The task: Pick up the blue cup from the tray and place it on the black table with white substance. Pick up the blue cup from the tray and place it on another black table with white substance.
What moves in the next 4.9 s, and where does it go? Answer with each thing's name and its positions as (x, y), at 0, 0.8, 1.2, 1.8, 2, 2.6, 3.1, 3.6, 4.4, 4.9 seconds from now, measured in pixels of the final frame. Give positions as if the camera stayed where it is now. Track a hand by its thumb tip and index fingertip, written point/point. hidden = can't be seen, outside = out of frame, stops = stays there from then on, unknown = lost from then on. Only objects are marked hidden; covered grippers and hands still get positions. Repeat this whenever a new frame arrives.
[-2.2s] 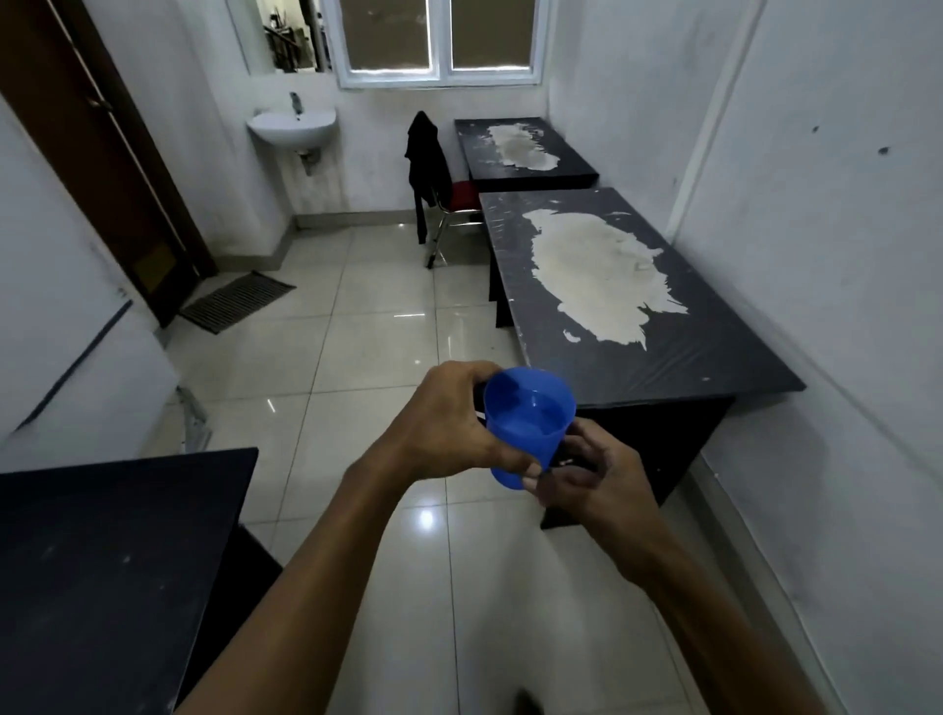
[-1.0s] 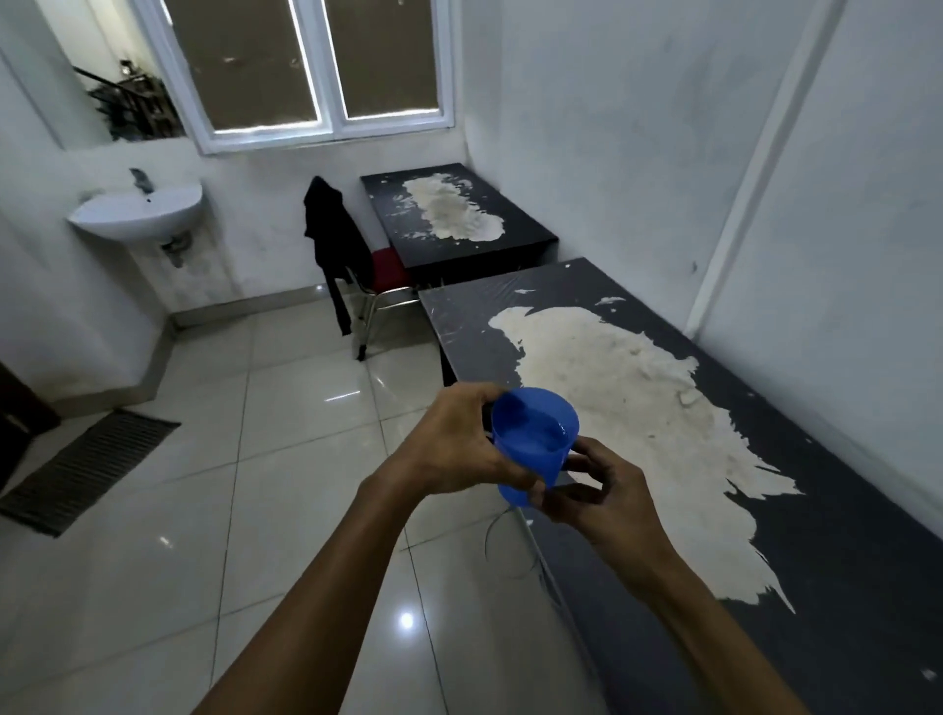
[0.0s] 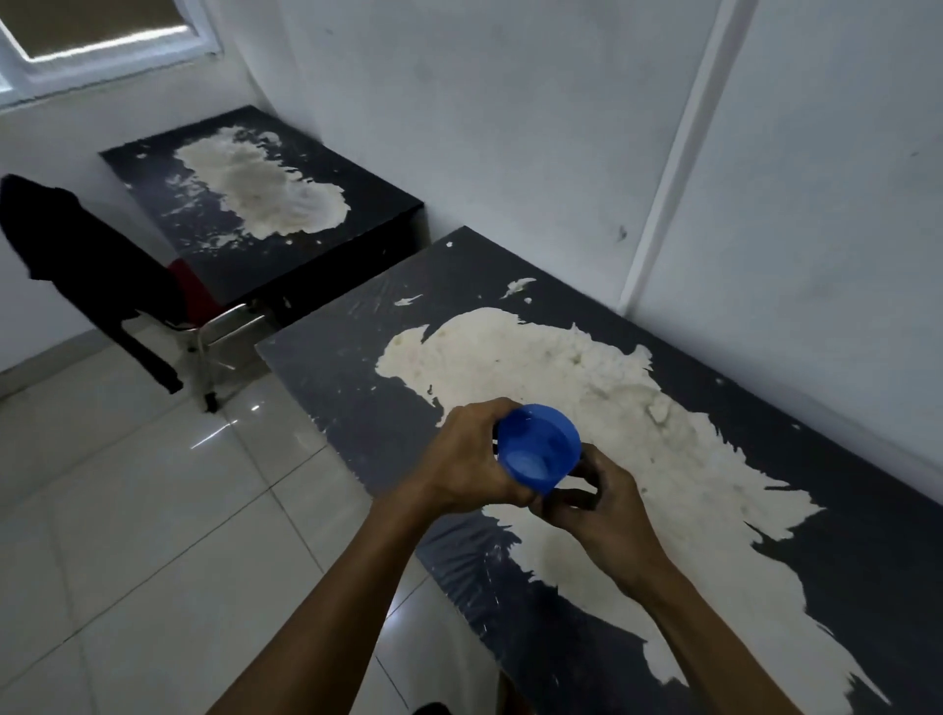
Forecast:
blue plastic cup: (538, 448) (611, 475) (617, 486) (615, 490) (611, 489) (611, 489) (611, 489) hidden hidden hidden
left hand: (542, 486)/(529, 408) (598, 500)/(621, 451) (600, 509)/(633, 466) (600, 516)/(631, 470) (591, 527)/(624, 451) (558, 568)/(568, 474) outside unknown
right hand: (531, 500)/(546, 448) (610, 511)/(626, 475) (614, 518)/(634, 484) (611, 522)/(630, 483) (607, 524)/(636, 495) (628, 612)/(668, 590) outside unknown

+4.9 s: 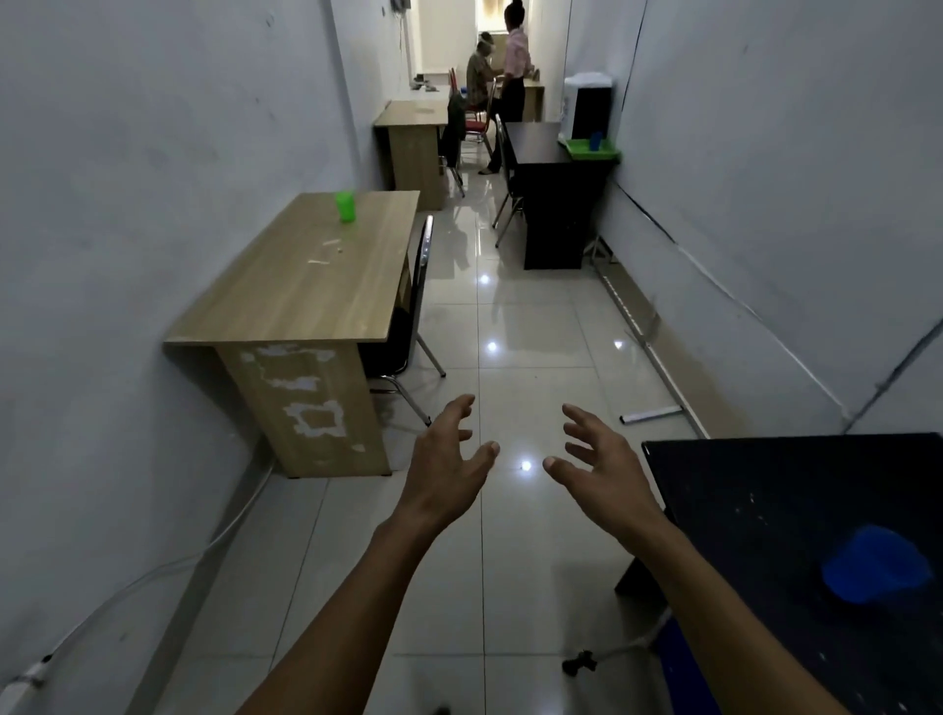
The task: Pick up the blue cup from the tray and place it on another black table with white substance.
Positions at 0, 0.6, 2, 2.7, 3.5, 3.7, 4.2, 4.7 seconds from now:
left hand: (496, 441)/(469, 391) (477, 236)/(469, 226) (518, 137)/(515, 129) (542, 116)/(540, 111) (568, 117)/(568, 114) (576, 123)/(576, 121) (591, 139)/(591, 136) (592, 143)/(595, 139)
right hand: (547, 459)/(566, 400) (516, 259)/(533, 235) (540, 138)/(548, 129) (556, 120)/(563, 113) (581, 118)/(589, 115) (587, 124)/(595, 121) (595, 140)/(600, 137) (595, 143)/(599, 141)

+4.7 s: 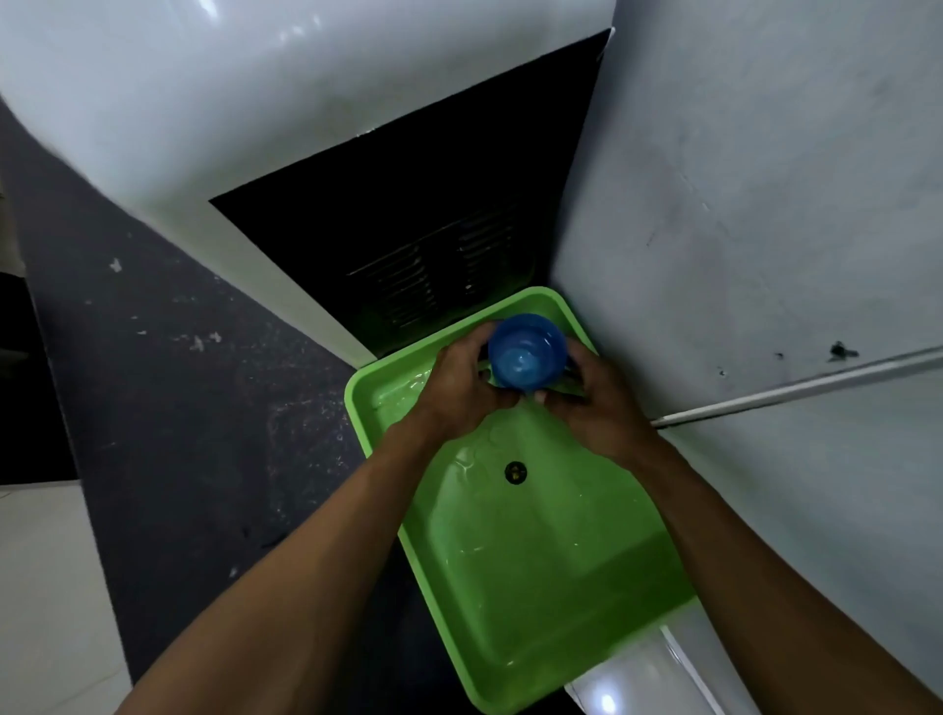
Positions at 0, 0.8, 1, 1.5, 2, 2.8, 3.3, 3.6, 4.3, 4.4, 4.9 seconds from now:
blue plastic cup: (526, 352) (592, 490) (652, 659) hidden hidden hidden hidden hidden hidden hidden hidden
left hand: (517, 405)/(513, 331) (571, 600)/(593, 477) outside/(674, 669) unknown
right hand: (537, 399)/(539, 341) (623, 593)/(649, 490) outside/(754, 707) unknown

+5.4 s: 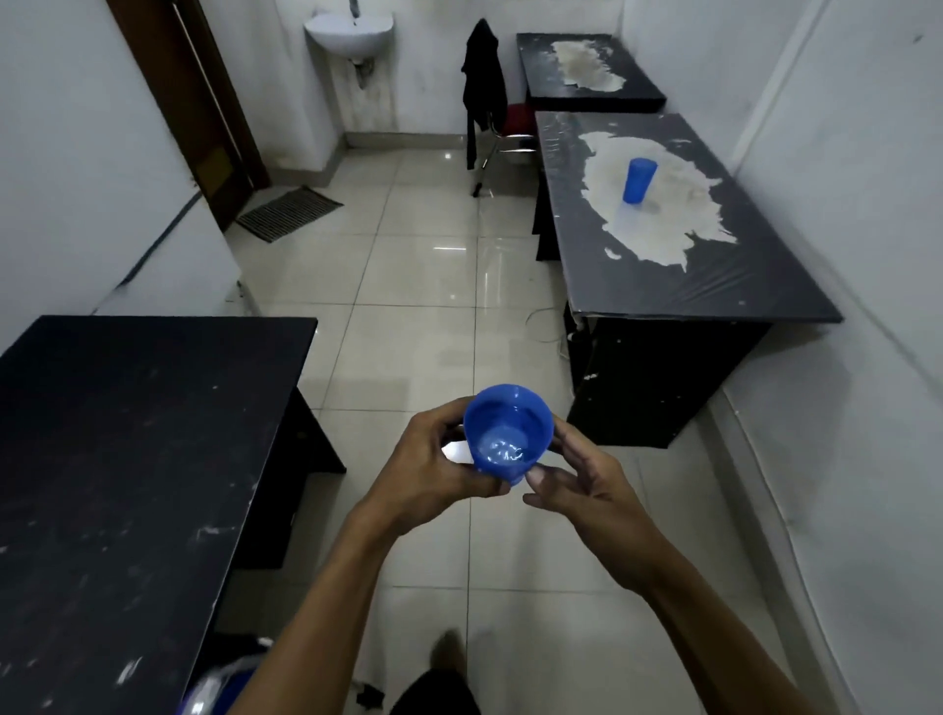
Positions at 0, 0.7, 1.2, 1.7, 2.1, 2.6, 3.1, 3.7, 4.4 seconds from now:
blue plastic cup: (508, 432) (467, 180) (475, 104) (473, 69) (480, 38) (501, 20) (518, 18) (544, 16) (573, 30)
left hand: (510, 481)/(508, 406) (466, 199)/(466, 166) (476, 118)/(474, 93) (471, 82)/(472, 63) (477, 44)/(480, 30) (499, 25)/(502, 10) (514, 24)/(519, 12) (537, 20)/(547, 11) (565, 32)/(578, 28)
right hand: (527, 471)/(530, 409) (475, 194)/(477, 162) (482, 108)/(483, 87) (478, 73)/(480, 54) (483, 41)/(487, 30) (504, 23)/(507, 14) (519, 20)/(523, 11) (542, 17)/(549, 9) (569, 30)/(579, 23)

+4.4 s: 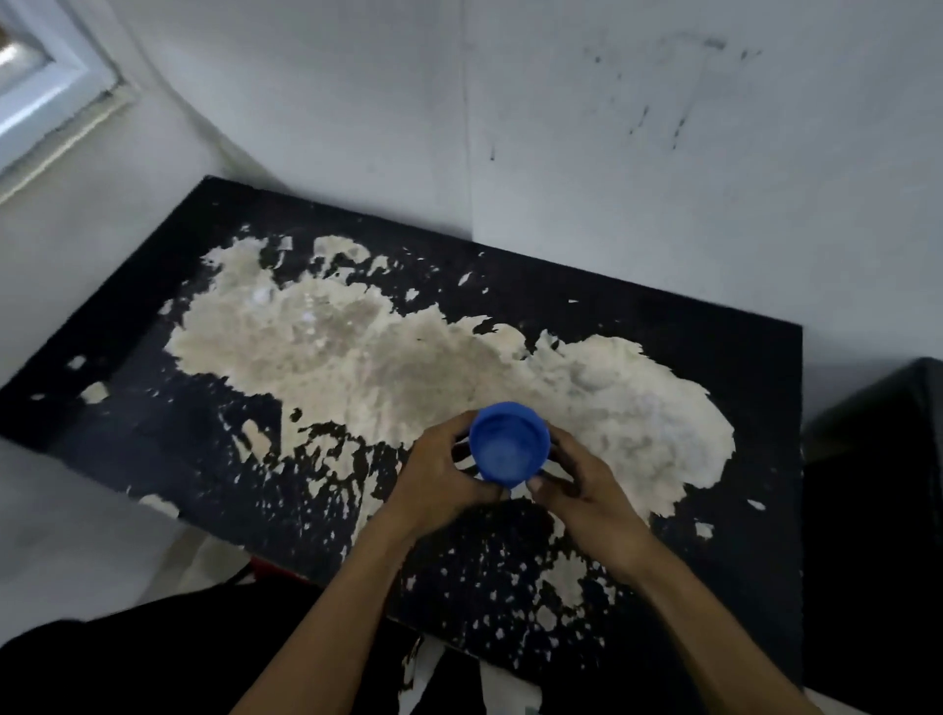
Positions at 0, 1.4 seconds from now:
left hand: (510, 485)/(504, 414) (488, 469)/(494, 395)

